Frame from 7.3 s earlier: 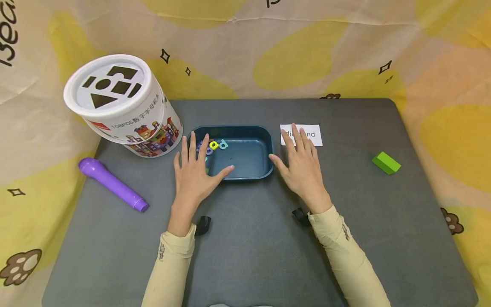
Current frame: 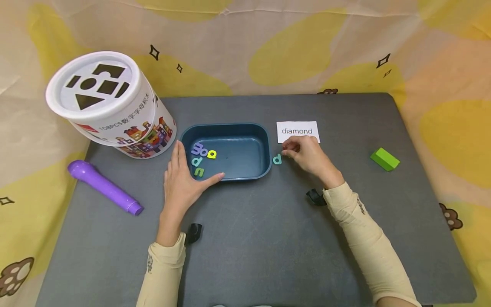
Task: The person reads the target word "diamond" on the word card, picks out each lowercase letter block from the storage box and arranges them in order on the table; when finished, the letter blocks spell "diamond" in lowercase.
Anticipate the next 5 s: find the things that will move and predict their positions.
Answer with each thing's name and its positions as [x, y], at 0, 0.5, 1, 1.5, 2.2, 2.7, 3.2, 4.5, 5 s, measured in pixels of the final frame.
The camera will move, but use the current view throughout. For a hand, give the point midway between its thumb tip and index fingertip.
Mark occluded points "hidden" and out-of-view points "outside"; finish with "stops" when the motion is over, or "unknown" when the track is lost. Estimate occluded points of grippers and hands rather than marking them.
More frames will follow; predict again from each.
yellow letter a: [212, 154] [212, 154] [212, 154] [212, 154] [209, 155] [216, 160] [222, 163] [290, 146] [294, 158]
right hand: [280, 151] [282, 156] [280, 156] [272, 141] [212, 163] [214, 166] [219, 165] [286, 150] [291, 161]

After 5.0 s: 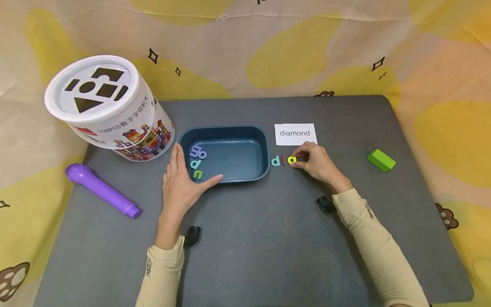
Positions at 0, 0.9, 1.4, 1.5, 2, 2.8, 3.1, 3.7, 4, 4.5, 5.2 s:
purple letter m: [195, 150] [195, 150] [195, 150] [195, 150] [195, 150] [204, 158] [211, 158] [228, 158] [235, 147] [266, 131] [305, 135]
lavender letter o: [203, 154] [203, 154] [203, 154] [203, 154] [203, 154] hidden hidden [227, 168] stops
right hand: [289, 162] [259, 146] [219, 165] [215, 165] [200, 163] [200, 161] [210, 163] [224, 160] [228, 150] [259, 132] [301, 135]

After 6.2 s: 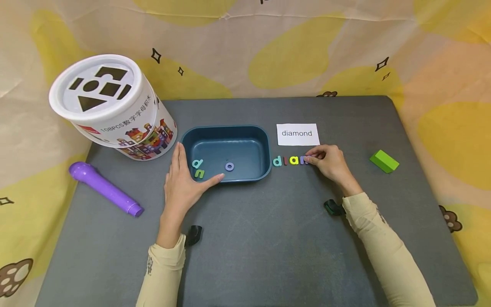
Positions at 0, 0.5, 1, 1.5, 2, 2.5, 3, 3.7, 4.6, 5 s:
lavender letter o: [229, 166] [229, 166] [229, 166] [229, 166] [229, 166] [237, 158] [300, 139] [319, 157] stops
right hand: [304, 157] [303, 157] [275, 144] [226, 161] [225, 167] [233, 162] [298, 143] [316, 158] [301, 151] [263, 143]

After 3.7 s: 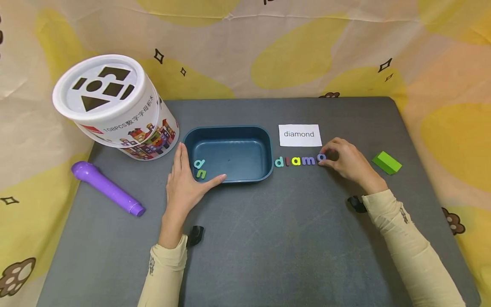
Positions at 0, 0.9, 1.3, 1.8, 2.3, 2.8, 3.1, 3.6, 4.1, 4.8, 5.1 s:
green letter n: [201, 174] [201, 174] [201, 174] [201, 174] [201, 174] [214, 167] [212, 155] [256, 138] [314, 138] [331, 158] [330, 159]
right hand: [318, 159] [303, 152] [265, 143] [212, 159] [197, 174] [207, 170] [206, 157] [246, 142] [309, 140] [326, 161] [325, 158]

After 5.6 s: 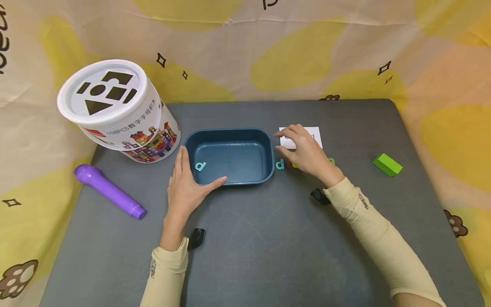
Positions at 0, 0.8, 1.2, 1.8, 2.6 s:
teal letter d: [200, 166] [199, 166] [210, 168] [239, 162] [335, 151]
right hand: [273, 143] [203, 169] [208, 174] [233, 164] [331, 152]

